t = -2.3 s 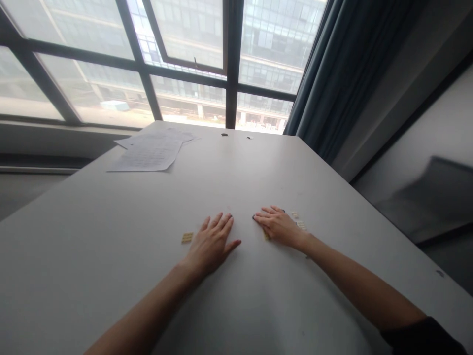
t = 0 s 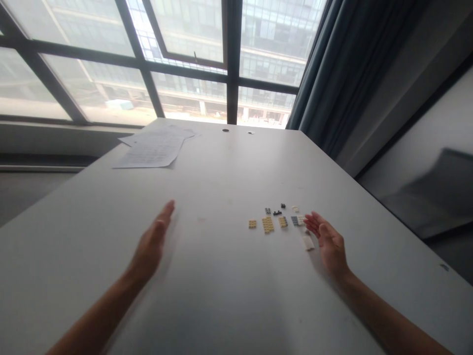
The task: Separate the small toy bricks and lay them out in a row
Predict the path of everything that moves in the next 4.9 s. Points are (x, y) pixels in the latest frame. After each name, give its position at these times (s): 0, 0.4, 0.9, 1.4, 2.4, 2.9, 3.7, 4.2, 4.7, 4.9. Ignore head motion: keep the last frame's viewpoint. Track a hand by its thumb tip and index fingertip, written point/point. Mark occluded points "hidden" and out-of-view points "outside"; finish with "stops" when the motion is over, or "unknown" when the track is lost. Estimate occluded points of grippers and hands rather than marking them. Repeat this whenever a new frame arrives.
bunch of white, gray and black bricks: (297, 218) (297, 218) (297, 218) (295, 219) (162, 240) (142, 231) (142, 230) (147, 234) (216, 217) (233, 208)
left hand: (160, 229)/(169, 201) outside/(206, 271) outside/(209, 276) (184, 290)/(190, 247) (170, 269)/(166, 220) (154, 245)/(145, 215) (203, 344)/(223, 264) (166, 256)/(165, 225) (219, 233)/(222, 208) (232, 215)/(236, 203)
right hand: (321, 228)/(311, 212) (263, 347)/(236, 275) (259, 348)/(233, 279) (294, 250)/(292, 209) (168, 266)/(174, 220) (155, 218)/(165, 201) (265, 333)/(241, 265) (257, 295)/(247, 266) (220, 258)/(230, 214) (224, 239)/(237, 203)

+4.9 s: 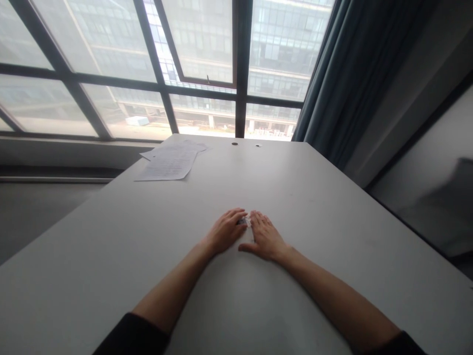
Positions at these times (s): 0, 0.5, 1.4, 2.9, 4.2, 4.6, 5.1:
small tan plate: hidden hidden (233, 232) (220, 253) (236, 231) (229, 241) (221, 252)
left hand: (245, 227)/(248, 214) (223, 233)/(224, 227) (231, 236)/(230, 230) (219, 256)/(221, 249) (235, 235)/(237, 227) (237, 237)/(239, 230) (219, 256)/(222, 245)
right hand: (237, 250)/(248, 214) (237, 226)/(236, 210) (242, 230)/(236, 231) (244, 231)/(241, 227) (238, 233)/(236, 228) (238, 234)/(236, 230) (237, 245)/(229, 242)

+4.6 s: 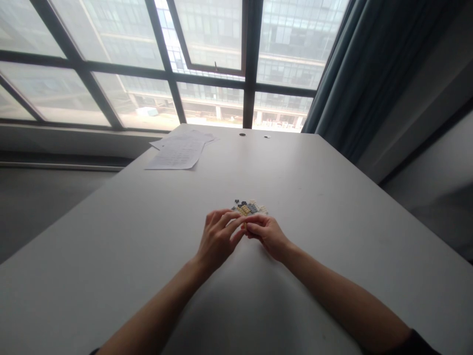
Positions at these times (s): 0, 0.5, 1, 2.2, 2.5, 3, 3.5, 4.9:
small tan plate: (236, 231) (228, 242) (229, 242) (234, 241) stops
long wide tan plate: (240, 217) (240, 217) (240, 217) (240, 217) (240, 217) (240, 217) (241, 217) (246, 237)
left hand: (244, 227)/(246, 220) (226, 245)/(229, 234) (227, 244)/(229, 239) (231, 244)/(232, 239) (231, 244)/(232, 239) (231, 245)/(231, 233) (229, 242)/(229, 230) (231, 249)/(232, 233)
right hand: (246, 225)/(243, 220) (243, 235)/(236, 232) (250, 234)/(248, 229) (236, 244)/(236, 237) (236, 245)/(236, 238) (241, 236)/(238, 224) (246, 225)/(234, 212) (251, 225)/(242, 209)

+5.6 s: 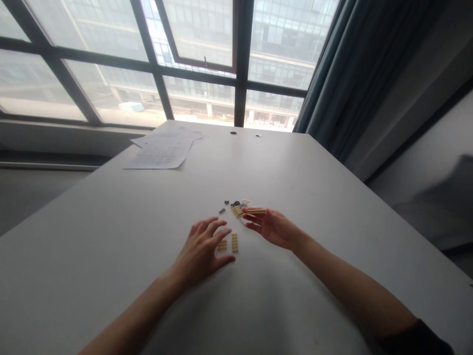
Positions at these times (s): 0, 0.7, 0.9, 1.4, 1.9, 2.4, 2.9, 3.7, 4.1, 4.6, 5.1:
long thin tan strip: (254, 210) (247, 238) (243, 243) stops
long thin tan strip: hidden (234, 211) (234, 211) (234, 211) (234, 211) (233, 211) (230, 202) (245, 243) stops
left hand: (231, 255)/(232, 232) (238, 244)/(237, 230) (239, 255)/(240, 239) (240, 254)/(240, 237) (240, 251)/(239, 231) (240, 216)/(234, 207) (224, 199)/(239, 205) (240, 257)/(239, 234) (239, 253)/(239, 237) (238, 253)/(239, 234) (219, 227)/(217, 217)
right hand: (265, 210)/(249, 211) (248, 249)/(243, 231) (243, 256)/(240, 234) (242, 255)/(241, 236) (242, 253)/(242, 234) (248, 239)/(248, 227) (253, 232)/(253, 223) (248, 253)/(246, 231) (245, 255)/(242, 235) (246, 250)/(243, 228) (240, 214)/(235, 208)

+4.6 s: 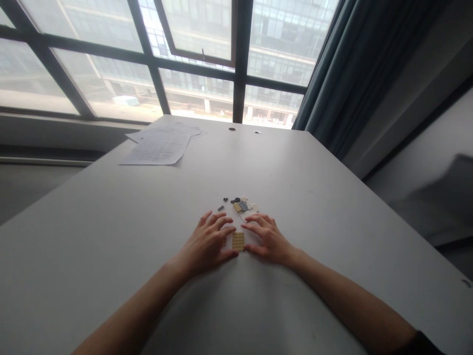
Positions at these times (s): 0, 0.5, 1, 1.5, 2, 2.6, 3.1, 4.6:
medium tan brick: (238, 207) (237, 207) (237, 202) (254, 233) (249, 235) (249, 235) hidden (250, 235)
narrow gray brick: hidden hidden hidden (242, 206) (242, 206) (242, 206) (249, 215) (254, 234)
left hand: (237, 250)/(237, 231) (217, 224)/(215, 215) (216, 224)/(216, 217) (222, 229)/(221, 222) (222, 231)/(222, 224) (222, 232)/(222, 225) (245, 219)/(247, 215) (248, 238)/(248, 231)
right hand: (245, 247)/(241, 225) (238, 211)/(233, 205) (237, 205)/(234, 200) (253, 238)/(250, 228) (250, 220)/(246, 209) (242, 211)/(237, 204) (256, 210)/(246, 217) (253, 242)/(251, 229)

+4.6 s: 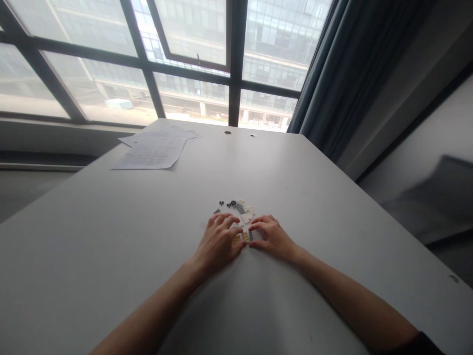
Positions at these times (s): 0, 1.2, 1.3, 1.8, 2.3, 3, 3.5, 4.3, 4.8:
tiny gray piece: (216, 211) (216, 211) (216, 211) (227, 213) (238, 217) (243, 216) (245, 215) (239, 210) (238, 213)
bunch of white, gray and black bricks: (242, 208) (242, 208) (242, 208) (242, 208) (242, 208) (242, 208) (237, 206) (232, 201) (231, 199)
left hand: (245, 241)/(244, 234) (213, 213)/(213, 208) (214, 213)/(214, 210) (224, 214)/(225, 214) (236, 216)/(237, 214) (240, 218)/(240, 219) (240, 228)/(246, 226) (226, 217)/(229, 213) (240, 216)/(241, 208)
right hand: (250, 245)/(248, 232) (255, 230)/(254, 218) (256, 229)/(253, 219) (250, 225)/(248, 216) (240, 221)/(239, 220) (248, 221)/(244, 214) (251, 219)/(243, 216) (244, 215)/(235, 210) (241, 217)/(240, 208)

